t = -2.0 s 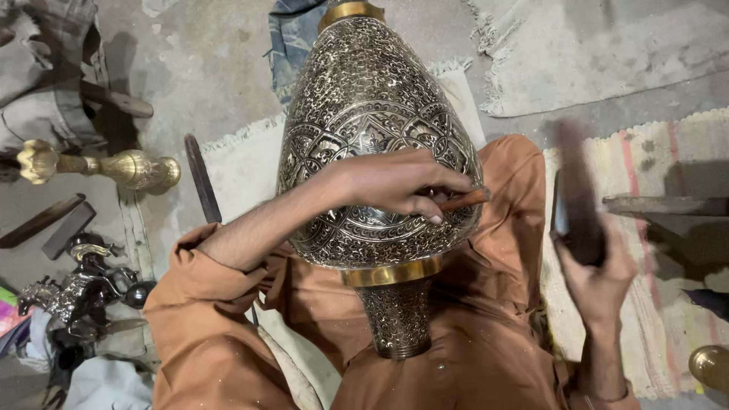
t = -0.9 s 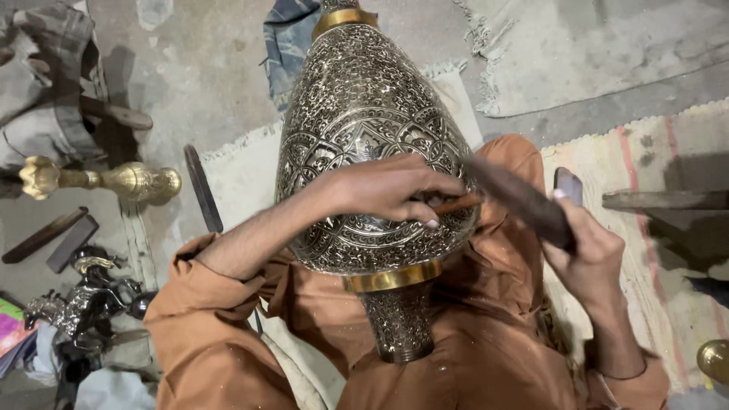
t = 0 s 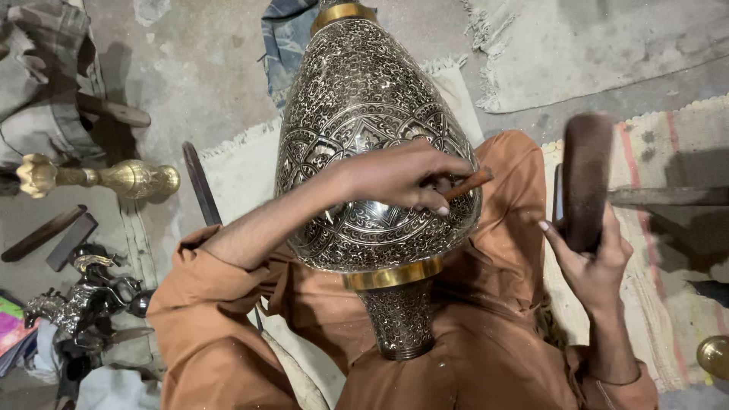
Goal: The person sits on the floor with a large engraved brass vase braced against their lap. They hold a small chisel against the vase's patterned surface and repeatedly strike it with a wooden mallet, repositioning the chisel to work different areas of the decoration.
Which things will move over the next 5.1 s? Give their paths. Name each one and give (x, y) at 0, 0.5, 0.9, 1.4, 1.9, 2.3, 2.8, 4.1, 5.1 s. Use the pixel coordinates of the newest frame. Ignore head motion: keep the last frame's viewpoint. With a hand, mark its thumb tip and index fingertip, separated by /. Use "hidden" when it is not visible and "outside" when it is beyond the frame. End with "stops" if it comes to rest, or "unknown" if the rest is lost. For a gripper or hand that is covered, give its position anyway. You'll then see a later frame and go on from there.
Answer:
dark wooden mallet stick: (585, 182) (578, 203) (647, 172) (640, 167) (574, 181) (657, 188) (604, 173) (530, 180) (535, 182)
left hand: (454, 217)/(486, 185) (450, 216)/(470, 194) (445, 218)/(472, 193) (446, 219)/(477, 198) (463, 211)/(471, 200) (450, 218)/(469, 205) (449, 212)/(463, 199) (454, 205)/(458, 192) (456, 201)/(460, 191)
right hand: (544, 227)/(589, 195) (554, 213)/(591, 184) (564, 207)/(599, 185) (535, 206)/(577, 187) (525, 222)/(562, 196) (573, 210)/(633, 189) (522, 221)/(561, 189) (534, 210)/(573, 175) (528, 206)/(576, 165)

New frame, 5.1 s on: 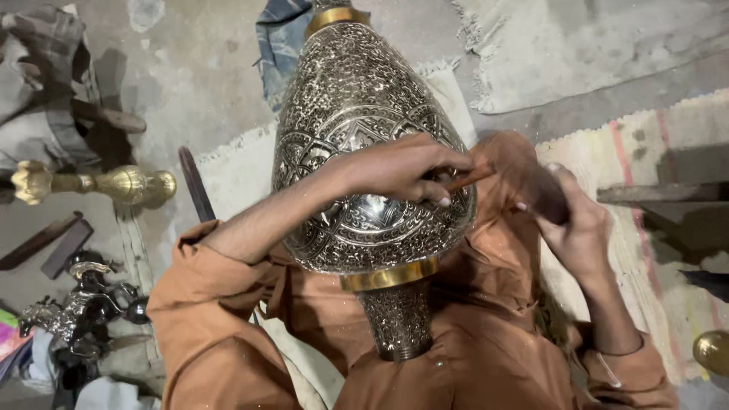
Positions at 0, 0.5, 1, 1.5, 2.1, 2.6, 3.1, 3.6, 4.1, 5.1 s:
small orange-handled chisel: (467, 179) (472, 183) (473, 187) (475, 191) (474, 192) (474, 195) (366, 111) (388, 171) (408, 169) (407, 168)
dark wooden mallet stick: (530, 182) (627, 152) (555, 186) (614, 177) (611, 183) (550, 199) (573, 163) (551, 134) (509, 137) (486, 123)
left hand: (453, 202)/(456, 192) (452, 204)/(469, 195) (451, 207)/(477, 198) (450, 211)/(487, 198) (446, 213)/(480, 199) (442, 216)/(479, 200) (387, 154)/(378, 127) (409, 190)/(402, 178) (418, 182)/(410, 155) (417, 182)/(416, 166)
right hand: (523, 206)/(569, 165) (522, 208)/(563, 185) (522, 215)/(560, 185) (520, 222)/(555, 191) (513, 221)/(558, 188) (522, 221)/(556, 203) (540, 222)/(564, 200) (600, 189)/(605, 128) (621, 162)/(578, 115) (598, 125)/(568, 65)

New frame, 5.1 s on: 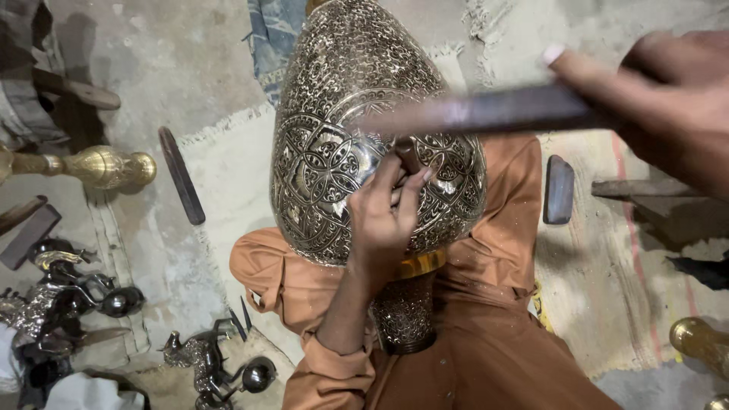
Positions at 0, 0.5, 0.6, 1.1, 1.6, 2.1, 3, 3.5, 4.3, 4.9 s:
small orange-handled chisel: (408, 156) (416, 151) (416, 152) (426, 146) (432, 151) (405, 179) (396, 173) (397, 172) (403, 168) (405, 166)
dark wooden mallet stick: (490, 112) (529, 98) (540, 93) (499, 107) (505, 115) (487, 98) (454, 112) (501, 92) (511, 72) (544, 53)
left hand: (418, 172)/(418, 155) (423, 172)/(422, 144) (423, 172)/(420, 137) (430, 165)/(431, 139) (434, 170)/(436, 145) (417, 185)/(413, 172) (408, 184)/(409, 169) (407, 185)/(404, 160) (413, 185)/(406, 152) (411, 187)/(407, 152)
right hand: (601, 118)/(579, 55) (584, 126)/(558, 68) (579, 128)/(583, 45) (598, 139)/(587, 63) (601, 139)/(581, 77) (591, 89)/(555, 54) (560, 104)/(527, 48) (555, 109)/(512, 57) (558, 133)/(525, 80) (581, 128)/(546, 56)

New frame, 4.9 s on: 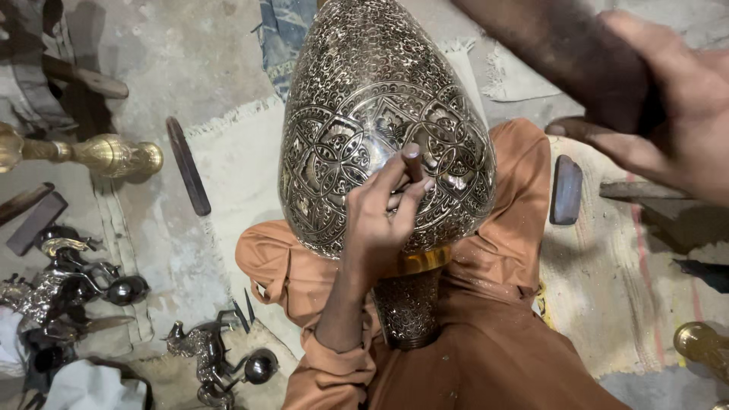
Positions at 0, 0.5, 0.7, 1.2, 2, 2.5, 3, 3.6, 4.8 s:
small orange-handled chisel: (412, 163) (405, 175) (405, 175) (406, 171) (416, 173) (423, 167) (418, 178) (414, 179) (424, 179)
dark wooden mallet stick: (558, 51) (644, 39) (466, 101) (615, 51) (459, 130) (531, 51) (489, 100) (496, 129) (513, 137)
left hand: (418, 184)/(415, 148) (415, 186)/(411, 165) (415, 186)/(413, 173) (416, 186)/(413, 168) (422, 185)/(427, 176) (425, 187)/(426, 152) (425, 189)/(424, 168) (424, 191)/(418, 179) (424, 192)/(427, 166)
right hand: (592, 129)/(560, 54) (578, 107)/(538, 44) (568, 113)/(530, 48) (564, 118)/(524, 51) (540, 132)/(516, 76) (572, 127)/(536, 90) (594, 109)/(553, 62) (555, 144)/(511, 88) (547, 157)/(512, 99)

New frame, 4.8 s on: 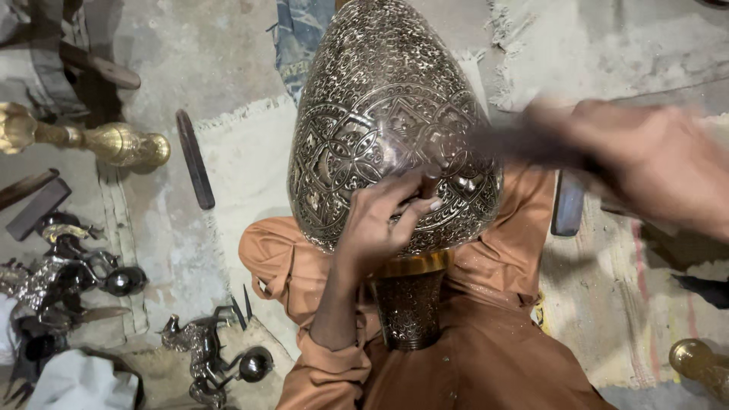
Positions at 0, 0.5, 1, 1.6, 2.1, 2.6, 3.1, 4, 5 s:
small orange-handled chisel: (429, 183) (401, 181) (241, 206) (265, 186) (271, 192) (341, 157) (462, 159) (469, 162) (474, 201)
dark wooden mallet stick: (518, 146) (522, 123) (550, 165) (533, 156) (525, 156) (543, 191) (606, 187) (630, 187) (675, 193)
left hand: (428, 196)/(433, 171) (406, 205)/(408, 191) (249, 198)/(240, 185) (260, 163)/(275, 170) (279, 180)/(285, 185) (351, 177)/(361, 138) (454, 199)/(484, 147) (465, 198)/(499, 152) (449, 227)/(486, 208)
right hand: (550, 168)/(519, 109) (588, 168)/(589, 118) (513, 193)/(513, 179) (479, 192)/(498, 164) (482, 199)/(500, 168) (508, 224)/(520, 208) (570, 235)/(582, 215) (576, 246)/(581, 211) (604, 239)/(658, 221)

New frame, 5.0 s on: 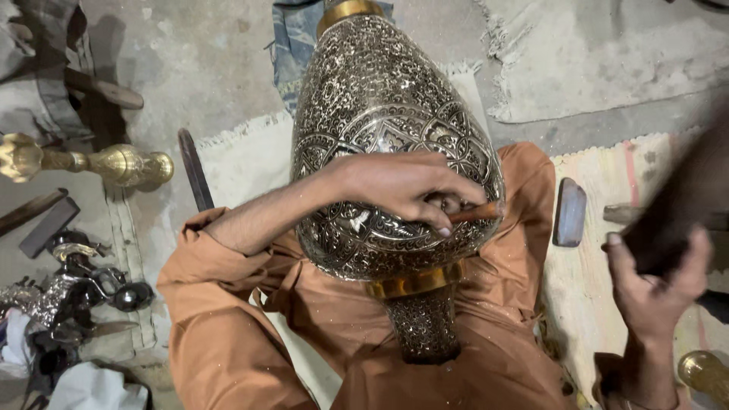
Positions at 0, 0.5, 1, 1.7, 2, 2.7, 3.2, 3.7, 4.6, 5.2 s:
small orange-handled chisel: (474, 213) (469, 217) (479, 217) (479, 216) (480, 215) (484, 215) (484, 211) (488, 208) stops
dark wooden mallet stick: (681, 199) (535, 215) (650, 242) (662, 242) (624, 233) (657, 242) (659, 240) (673, 228) (670, 238) (643, 202)
left hand: (449, 240)/(486, 220) (453, 238)/(487, 221) (453, 243)/(495, 225) (454, 237)/(494, 220) (457, 235)/(493, 222) (459, 234)/(489, 225) (459, 233)/(495, 223) (461, 228)/(501, 217) (464, 216)/(495, 218) (465, 217)/(487, 220)
right hand: (610, 246)/(665, 228) (567, 255)/(587, 224) (573, 244)/(628, 219) (632, 238)/outside (586, 240)/(663, 225) (607, 242)/(666, 223) (602, 239)/(704, 240) (613, 227)/(711, 231) (586, 235)/(612, 232) (597, 236)/(646, 220)

